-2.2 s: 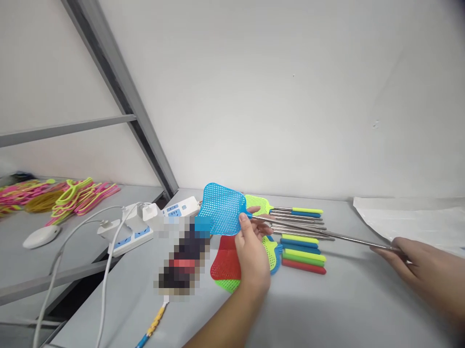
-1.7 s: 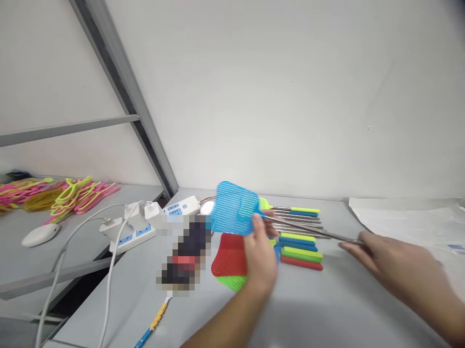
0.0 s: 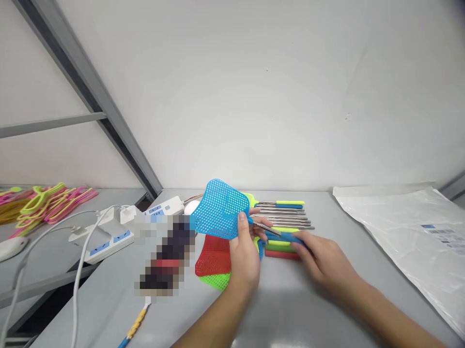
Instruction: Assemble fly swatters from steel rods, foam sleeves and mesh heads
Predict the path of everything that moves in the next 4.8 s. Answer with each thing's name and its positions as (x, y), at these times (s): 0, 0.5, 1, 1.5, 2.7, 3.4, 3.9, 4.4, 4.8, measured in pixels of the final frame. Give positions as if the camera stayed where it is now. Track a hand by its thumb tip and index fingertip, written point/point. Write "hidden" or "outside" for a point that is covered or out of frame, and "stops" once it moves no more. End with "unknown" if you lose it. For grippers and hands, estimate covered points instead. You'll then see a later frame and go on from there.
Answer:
blue fly swatter: (251, 221) (256, 197) (252, 199) (254, 202) (255, 199) (260, 200) stops
left hand: (243, 214)/(258, 212) (300, 254)/(311, 269) (309, 271)/(306, 281) (321, 286)/(305, 290) (321, 284)/(304, 290) (298, 259)/(290, 267) (251, 218)/(248, 222) (237, 246)/(235, 243) (231, 248)/(234, 245)
right hand: (296, 245)/(291, 245) (291, 202)/(288, 208) (279, 198)/(277, 202) (278, 201)/(276, 202) (279, 197)/(278, 201) (286, 216)/(284, 217) (303, 229)/(299, 229) (309, 229)/(305, 230) (310, 227)/(309, 229)

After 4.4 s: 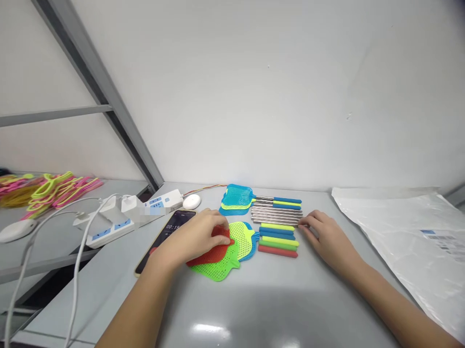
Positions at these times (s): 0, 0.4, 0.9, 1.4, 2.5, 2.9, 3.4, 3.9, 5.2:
telescopic steel rod: hidden (276, 223) (306, 216) (351, 236) (332, 234) (332, 234) (335, 238) (315, 242) (302, 239)
red foam sleeve: (278, 251) (278, 251) (278, 251) (278, 251) (292, 270) (291, 269) (290, 271) (275, 300) (276, 271)
left hand: (230, 238)/(228, 236) (224, 241)/(227, 238) (227, 242)/(230, 237) (242, 244)/(238, 238) (273, 266)/(277, 272) (265, 261)/(274, 269) (283, 272)/(289, 275) (291, 260)/(283, 270) (296, 265)/(295, 276)
right hand: (303, 226)/(299, 227) (304, 225)/(304, 227) (335, 206)/(332, 210) (383, 217)/(371, 230) (326, 224)/(320, 232) (328, 222)/(320, 227) (342, 227)/(323, 229) (317, 232)/(307, 234) (300, 228)/(298, 242)

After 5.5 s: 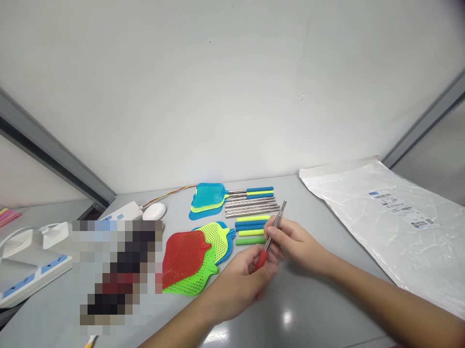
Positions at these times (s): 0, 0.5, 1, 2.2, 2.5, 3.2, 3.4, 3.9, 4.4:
telescopic steel rod: (274, 228) (317, 201) (313, 214) (317, 204) (299, 217) (285, 215) (286, 215) (318, 199) (312, 205)
red foam sleeve: (259, 265) (302, 228) (299, 229) (299, 227) (290, 248) (277, 246) (277, 249) (301, 225) (297, 223)
left hand: (277, 264)/(276, 267) (275, 262)/(279, 264) (277, 266)/(280, 272) (277, 272)/(280, 272) (283, 275)/(283, 280) (273, 270)/(261, 291) (273, 278)/(262, 293) (282, 284)/(283, 299) (283, 284)/(284, 302)
right hand: (269, 228)/(270, 239) (305, 202)/(309, 219) (302, 214)/(300, 228) (310, 202)/(305, 217) (301, 205)/(296, 221) (284, 209)/(274, 228) (283, 213)/(271, 233) (322, 180)/(322, 199) (305, 187)/(316, 215)

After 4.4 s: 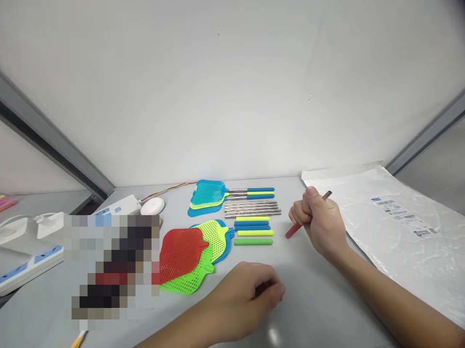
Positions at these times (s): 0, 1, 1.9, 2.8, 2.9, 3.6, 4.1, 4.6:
telescopic steel rod: (315, 207) (307, 209) (277, 214) (255, 240) (255, 239) (261, 244) stops
red foam sleeve: (298, 225) (294, 226) (284, 227) (275, 242) (275, 242) (279, 239) hidden hidden
red mesh head: (182, 252) (182, 252) (182, 252) (195, 260) (196, 279) (203, 305) (199, 314) (198, 313)
left hand: (280, 287)/(280, 305) (280, 288)/(282, 304) (185, 216)/(189, 218) (210, 247)/(209, 249) (214, 247)/(212, 246) (237, 278)/(219, 276) (230, 283)/(221, 288) (227, 281)/(221, 287)
right hand: (309, 188)/(317, 218) (295, 194)/(307, 221) (273, 225)/(271, 228) (264, 247)/(259, 241) (265, 245)/(260, 240) (271, 244)/(267, 239) stops

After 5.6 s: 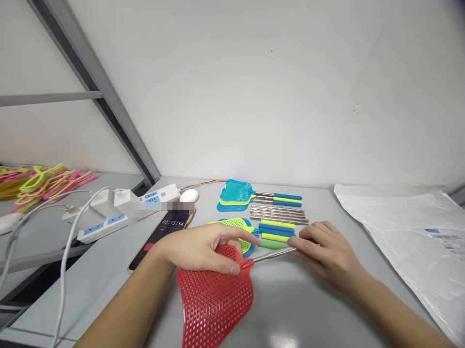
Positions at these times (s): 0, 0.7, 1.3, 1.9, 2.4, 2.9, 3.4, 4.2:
telescopic steel rod: (286, 251) (282, 246) (291, 232) (321, 228) (314, 222) (297, 227) (297, 229) (293, 228)
red mesh head: (215, 294) (210, 279) (236, 225) (278, 241) (254, 209) (244, 202) (244, 204) (245, 198)
left hand: (242, 274)/(262, 248) (232, 247)/(240, 232) (230, 213)/(233, 185) (269, 225)/(274, 214) (250, 209)/(258, 208) (239, 202)/(246, 201) (240, 207)/(246, 206) (241, 200)/(247, 191)
right hand: (298, 246)/(290, 245) (296, 249)/(289, 244) (302, 238)/(297, 233) (297, 240)/(300, 256) (308, 231)/(295, 232) (304, 230)/(299, 243) (305, 232)/(303, 239) (301, 234)/(298, 237)

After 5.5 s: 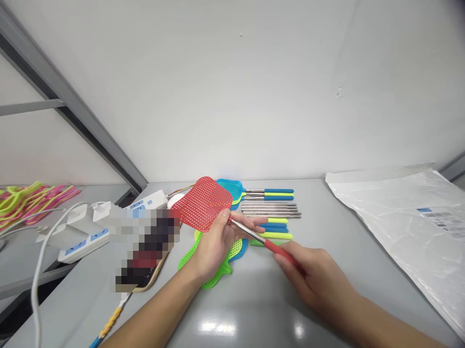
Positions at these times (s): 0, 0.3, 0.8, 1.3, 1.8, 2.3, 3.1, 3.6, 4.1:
telescopic steel rod: (258, 238) (260, 236) (255, 235) (270, 259) (265, 251) (256, 249) (253, 241) (238, 237) (270, 253)
red foam sleeve: (286, 257) (287, 252) (285, 251) (304, 309) (311, 305) (318, 302) (332, 304) (342, 309) (375, 337)
red mesh head: (203, 204) (201, 203) (195, 204) (231, 203) (211, 205) (182, 193) (174, 186) (135, 181) (177, 186)
left hand: (230, 209)/(253, 225) (233, 210)/(254, 223) (231, 212)/(258, 223) (253, 221)/(277, 243) (239, 216)/(263, 226) (212, 202)/(233, 213) (234, 214)/(251, 233) (191, 196)/(209, 209) (260, 233)/(260, 265)
right hand: (280, 255)/(278, 263) (281, 255)/(273, 253) (279, 257)/(272, 255) (269, 266)/(270, 282) (269, 258)/(287, 279) (274, 267)/(295, 287) (271, 259)/(296, 282) (274, 267)/(296, 287) (276, 262)/(289, 286)

